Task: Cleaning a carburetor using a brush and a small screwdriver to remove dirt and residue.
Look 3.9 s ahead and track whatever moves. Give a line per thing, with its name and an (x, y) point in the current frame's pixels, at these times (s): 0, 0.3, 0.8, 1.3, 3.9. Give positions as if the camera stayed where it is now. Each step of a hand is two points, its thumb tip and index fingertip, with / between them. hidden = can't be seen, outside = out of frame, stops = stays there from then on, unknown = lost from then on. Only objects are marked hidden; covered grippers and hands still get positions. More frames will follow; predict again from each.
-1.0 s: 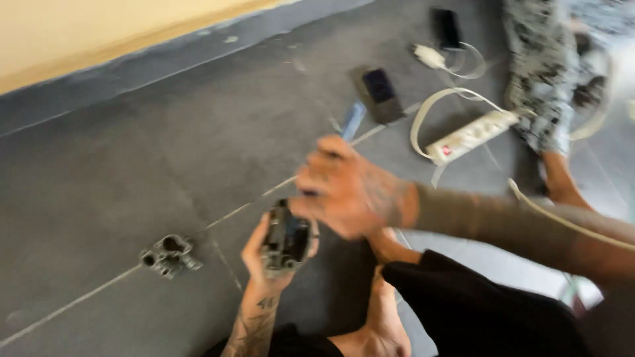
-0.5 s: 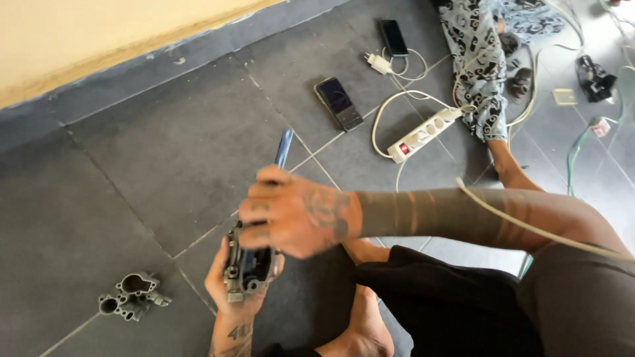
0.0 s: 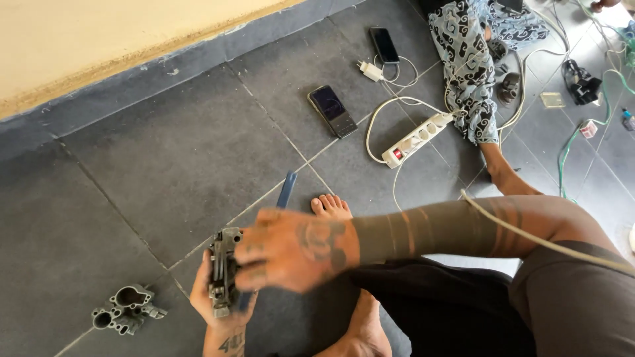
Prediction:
thin blue blade tool: (285, 195) (301, 180) (307, 198) (307, 185) (298, 197)
left hand: (205, 252)/(235, 236) (200, 253)/(238, 233) (188, 254)/(231, 234) (191, 255)/(229, 233) unknown
right hand: (256, 267)/(245, 280) (259, 253)/(238, 262) (266, 270)/(251, 275) (262, 257)/(249, 264) (291, 238)/(297, 215)

